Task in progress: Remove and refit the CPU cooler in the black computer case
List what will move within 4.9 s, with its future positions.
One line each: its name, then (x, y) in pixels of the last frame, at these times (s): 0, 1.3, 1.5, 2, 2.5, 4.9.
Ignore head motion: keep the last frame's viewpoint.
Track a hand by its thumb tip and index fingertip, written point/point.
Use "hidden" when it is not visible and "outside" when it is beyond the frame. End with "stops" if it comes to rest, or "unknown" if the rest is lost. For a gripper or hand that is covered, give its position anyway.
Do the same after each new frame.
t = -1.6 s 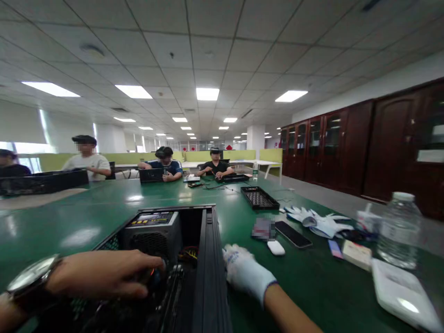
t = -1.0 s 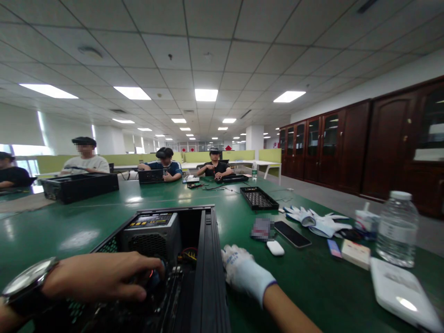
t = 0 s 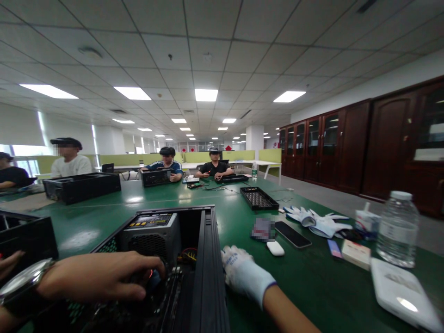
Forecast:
left hand: (139, 292)/(161, 270) (133, 305)/(167, 256) (133, 306)/(167, 258) (136, 306)/(173, 264) (142, 311)/(178, 260) unknown

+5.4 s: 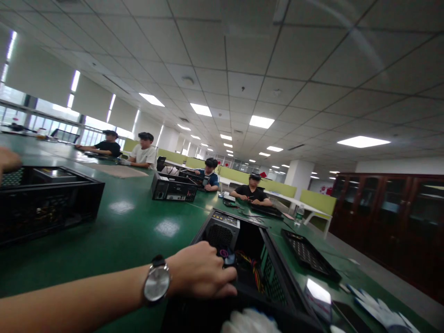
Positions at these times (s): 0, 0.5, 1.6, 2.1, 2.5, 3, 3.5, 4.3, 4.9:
black computer case: (239, 276) (246, 241) (247, 235) stops
left hand: (233, 294)/(222, 277) (239, 229)/(239, 222) (201, 274)/(208, 276) (201, 279)/(207, 281) (201, 280)/(207, 281) (202, 280)/(209, 283) (203, 281)/(211, 284) stops

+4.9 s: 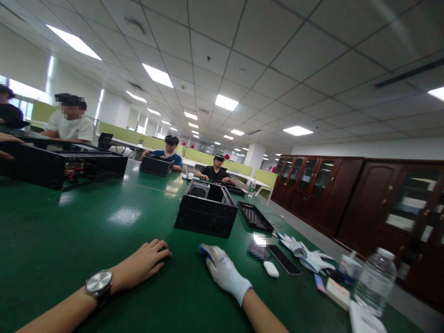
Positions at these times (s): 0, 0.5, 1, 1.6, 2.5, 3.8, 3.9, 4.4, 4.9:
right hand: (208, 259)/(202, 246) (211, 260)/(202, 246) (209, 262)/(200, 247) (207, 261)/(198, 247) (205, 263)/(198, 246) (202, 267)/(195, 253) stops

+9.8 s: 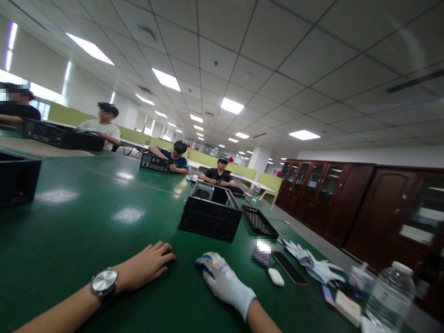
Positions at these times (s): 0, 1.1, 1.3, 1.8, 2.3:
left hand: (165, 266)/(177, 261) (165, 267)/(176, 263) (174, 263)/(185, 264) (212, 206)/(210, 202) (210, 209)/(206, 203)
right hand: (204, 272)/(197, 260) (224, 296)/(214, 269) (223, 294)/(213, 270) (204, 272)/(204, 266) (175, 297)/(178, 286)

